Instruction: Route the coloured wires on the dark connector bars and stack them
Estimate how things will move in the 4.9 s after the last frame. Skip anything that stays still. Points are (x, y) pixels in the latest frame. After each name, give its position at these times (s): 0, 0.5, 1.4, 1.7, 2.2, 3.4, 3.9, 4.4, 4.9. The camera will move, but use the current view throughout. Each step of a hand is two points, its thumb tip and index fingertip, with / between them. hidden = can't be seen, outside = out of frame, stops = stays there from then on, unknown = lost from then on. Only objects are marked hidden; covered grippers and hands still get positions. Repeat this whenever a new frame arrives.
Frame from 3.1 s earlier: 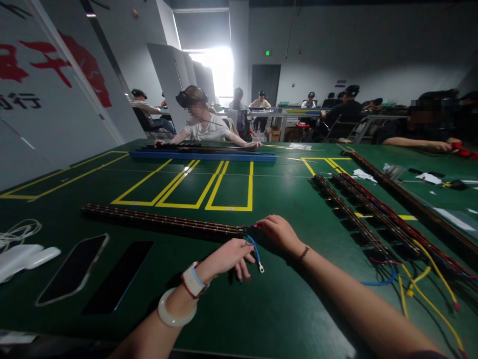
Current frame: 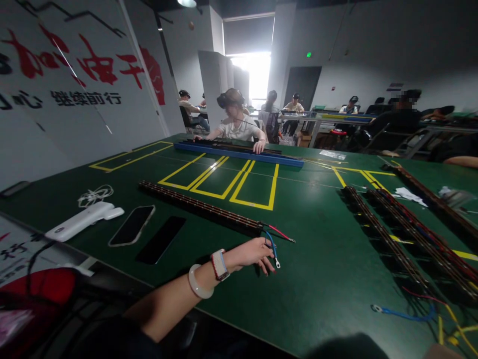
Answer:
left hand: (278, 253)/(276, 252) (281, 245)/(277, 247) (278, 235)/(279, 243) (278, 237)/(280, 244) (274, 239)/(273, 247) (277, 240)/(269, 245) (278, 240)/(269, 245) (277, 239)/(270, 244) (275, 235)/(273, 245)

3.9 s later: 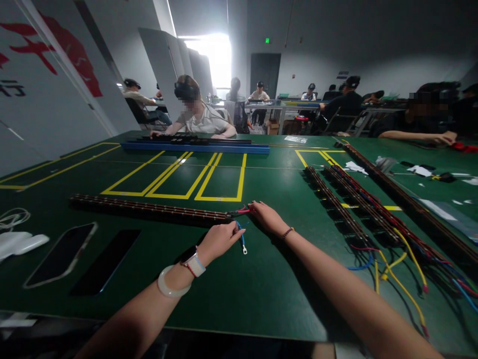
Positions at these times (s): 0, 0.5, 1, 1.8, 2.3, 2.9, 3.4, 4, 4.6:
left hand: (245, 231)/(238, 238) (244, 230)/(238, 237) (241, 227)/(241, 237) (244, 219)/(248, 232) (244, 221)/(246, 231) (244, 223)/(247, 230) (240, 228)/(239, 238) (240, 220)/(238, 239) (237, 221)/(237, 239)
right hand: (251, 211)/(249, 212) (251, 216)/(250, 216) (241, 241)/(243, 232) (242, 236)/(239, 229) (249, 215)/(247, 214) (246, 209)/(244, 206) (253, 210)/(250, 206) (241, 229)/(244, 227) (248, 225)/(243, 225)

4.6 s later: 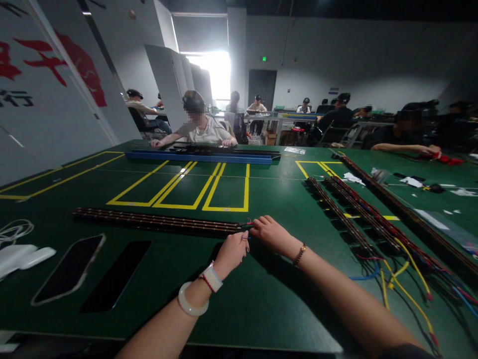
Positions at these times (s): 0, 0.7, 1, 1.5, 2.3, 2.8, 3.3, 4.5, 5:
left hand: (248, 232)/(248, 249) (253, 235)/(256, 240) (254, 233)/(258, 238) (257, 234)/(258, 242) (254, 238)/(252, 246) (253, 237)/(250, 248) (253, 237)/(249, 256) (253, 230)/(258, 241) (254, 234)/(257, 242)
right hand: (257, 235)/(252, 235) (255, 238)/(257, 238) (253, 238)/(253, 241) (257, 224)/(250, 220) (255, 225)/(250, 221) (255, 228)/(253, 220) (252, 243)/(253, 228) (256, 236)/(253, 235) (255, 227)/(249, 222)

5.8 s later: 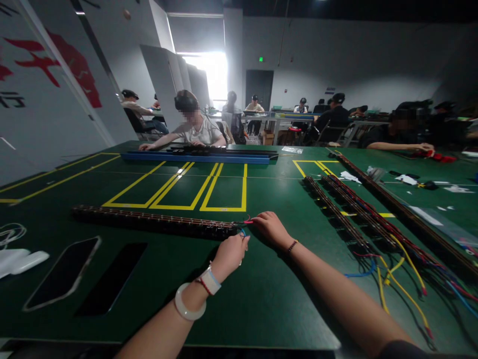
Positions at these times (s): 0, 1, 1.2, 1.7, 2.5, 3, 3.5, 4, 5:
left hand: (248, 237)/(246, 250) (246, 229)/(243, 252) (246, 229)/(243, 252) (250, 231)/(253, 239) (251, 231)/(259, 238) (252, 234)/(261, 243) (253, 235)/(260, 242) (252, 237)/(253, 251) (249, 233)/(249, 248)
right hand: (253, 224)/(251, 223) (246, 247)/(249, 228) (248, 242)/(251, 238) (249, 239)/(252, 242) (253, 235)/(249, 232) (248, 220)/(243, 219) (258, 221)/(253, 214) (261, 222)/(256, 219) (248, 246)/(245, 236)

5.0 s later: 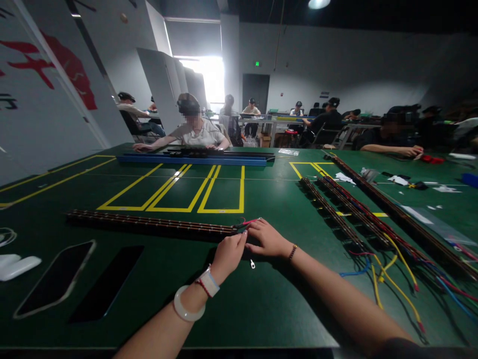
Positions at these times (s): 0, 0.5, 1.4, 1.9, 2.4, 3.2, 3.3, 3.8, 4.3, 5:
left hand: (247, 234)/(247, 249) (245, 232)/(246, 247) (253, 238)/(256, 246) (251, 235)/(257, 241) (252, 237)/(258, 245) (250, 236)/(256, 247) (251, 236)/(254, 248) (249, 242)/(246, 260) (249, 240)/(245, 255) (244, 236)/(243, 250)
right hand: (246, 248)/(243, 238) (251, 241)/(246, 240) (252, 237)/(253, 238) (249, 247)/(254, 245) (253, 227)/(250, 226) (256, 226)/(251, 218) (256, 226)/(251, 218) (256, 228)/(250, 221) (250, 244)/(250, 238) (255, 240)/(244, 238)

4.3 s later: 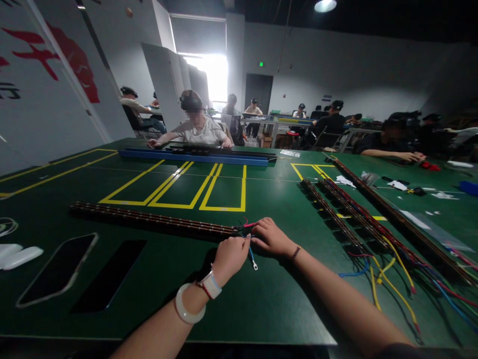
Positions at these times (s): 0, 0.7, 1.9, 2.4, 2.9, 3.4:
left hand: (251, 238)/(247, 253) (246, 234)/(244, 247) (251, 233)/(255, 239) (253, 235)/(255, 240) (254, 235)/(255, 239) (253, 233)/(253, 243)
right hand: (252, 242)/(252, 236) (257, 238)/(246, 236) (252, 245)/(253, 242) (255, 224)/(253, 222) stops

